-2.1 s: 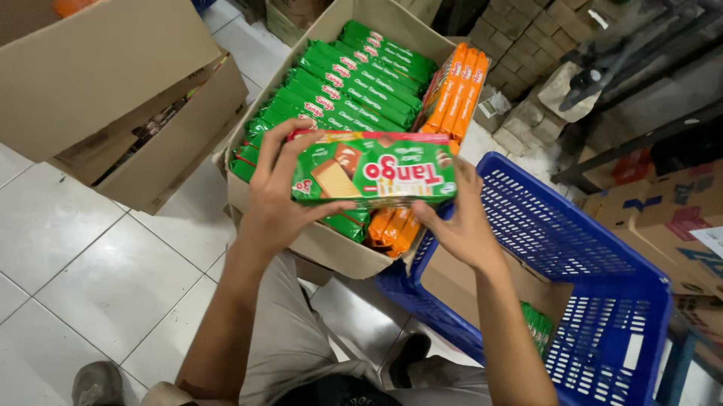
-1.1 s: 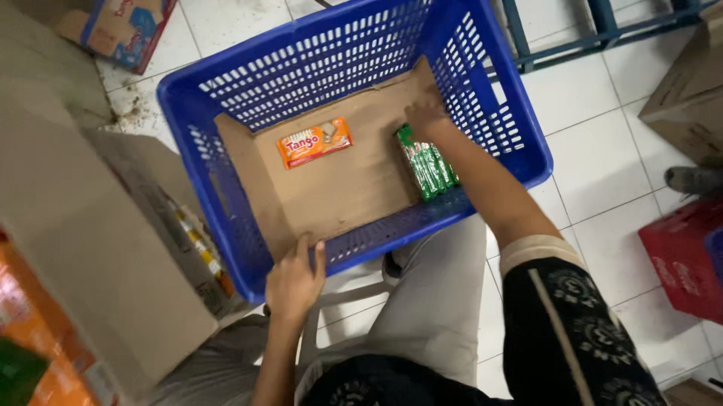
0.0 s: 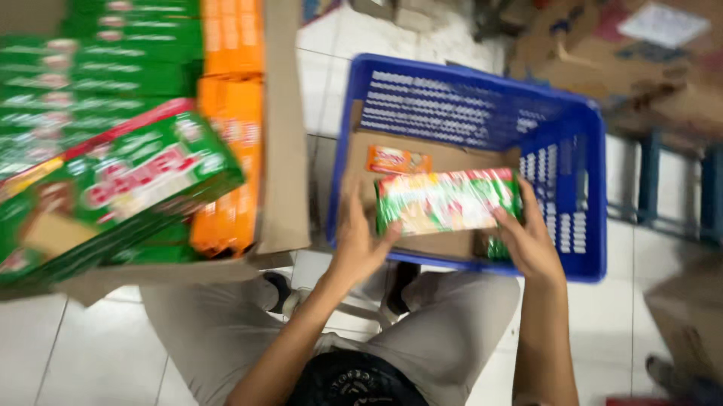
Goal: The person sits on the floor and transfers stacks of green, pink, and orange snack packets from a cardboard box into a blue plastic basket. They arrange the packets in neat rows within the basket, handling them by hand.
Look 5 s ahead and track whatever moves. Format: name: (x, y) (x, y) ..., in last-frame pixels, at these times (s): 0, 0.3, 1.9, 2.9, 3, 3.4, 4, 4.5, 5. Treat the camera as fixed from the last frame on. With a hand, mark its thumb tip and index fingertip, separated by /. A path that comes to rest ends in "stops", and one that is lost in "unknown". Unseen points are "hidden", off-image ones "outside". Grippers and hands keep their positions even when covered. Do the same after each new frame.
stack of green Tango wafer packets: (448, 203) (389, 225) (131, 184) (216, 146) (240, 109) (331, 3) outside outside (134, 7)
left hand: (402, 229)/(361, 187) (280, 283)/(244, 192) (112, 243)/(48, 163) (189, 243)/(72, 138) (201, 213)/(50, 117) (238, 183)/(118, 108) (101, 177)/(35, 143) (111, 176)/(46, 140) (114, 178)/(49, 142)
right hand: (495, 213)/(513, 180) (491, 278)/(474, 191) (467, 164)/(477, 152) (243, 191)/(267, 22) (266, 150)/(299, 71) (286, 80)/(322, 20) outside (151, 42)/outside (120, 34)/outside

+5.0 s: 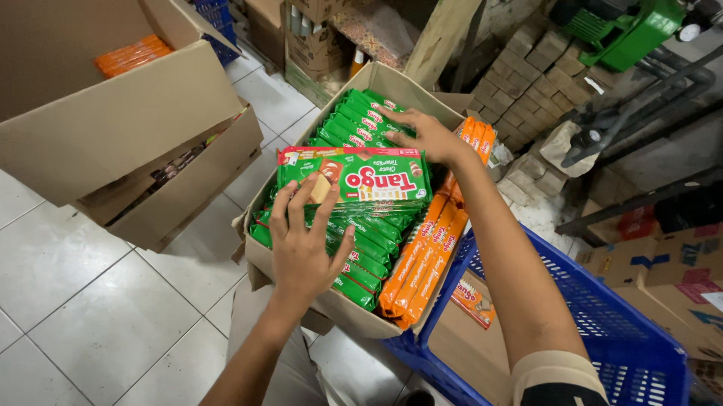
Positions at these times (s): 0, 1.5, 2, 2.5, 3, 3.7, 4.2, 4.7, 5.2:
stack of green Tango wafer packets: (354, 180) (511, 215) (565, 86) (396, 84) (388, 93) hidden hidden hidden hidden
stack of green Tango wafer packets: (555, 405) (555, 405) (555, 405) (555, 405) (555, 405) (555, 405) outside (532, 401) (575, 327)
left hand: (352, 232)/(338, 194) (476, 282)/(439, 210) (362, 243)/(342, 199) (359, 239)/(338, 199) (364, 241)/(341, 205) (365, 234)/(347, 197) unknown
right hand: (385, 141)/(378, 113) (438, 279)/(494, 228) (499, 135)/(609, 104) (410, 126)/(408, 74) (403, 115)/(392, 94) (564, 257)/(566, 249) (528, 370)/(548, 359) (529, 386)/(557, 380) (586, 333)/(602, 294)

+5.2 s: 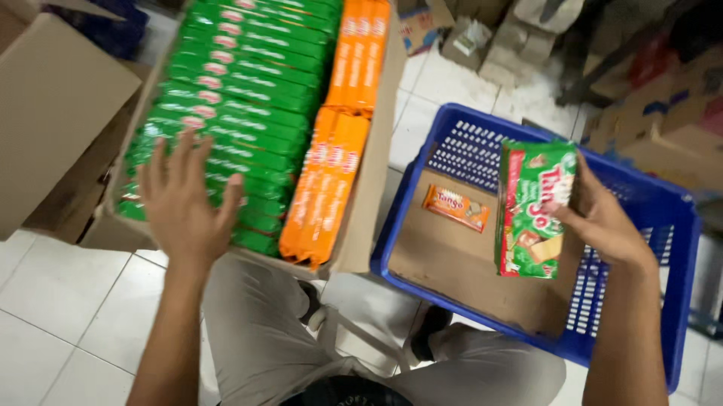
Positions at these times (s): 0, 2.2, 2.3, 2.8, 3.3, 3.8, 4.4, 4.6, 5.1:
stack of green Tango wafer packets: (537, 209) (258, 109) stops
orange Tango wafer packet: (455, 208) (459, 216) (458, 222) (478, 199) (392, 32) (230, 74) (233, 77) (251, 79) (251, 79)
left hand: (240, 180)/(212, 142) (245, 175)/(217, 130) (247, 174)/(218, 129) (250, 177)/(212, 126) (246, 175)/(205, 126) (248, 178)/(213, 132) (247, 179)/(216, 136) (244, 178)/(221, 144) (241, 248)/(249, 194)
right hand: (548, 212)/(564, 163) (445, 228)/(465, 207) (446, 242)/(464, 210) (470, 224)/(492, 195) (392, 102)/outside (254, 123)/(236, 61) (253, 138)/(238, 41) (329, 152)/(346, 83) (457, 287)/(464, 282)

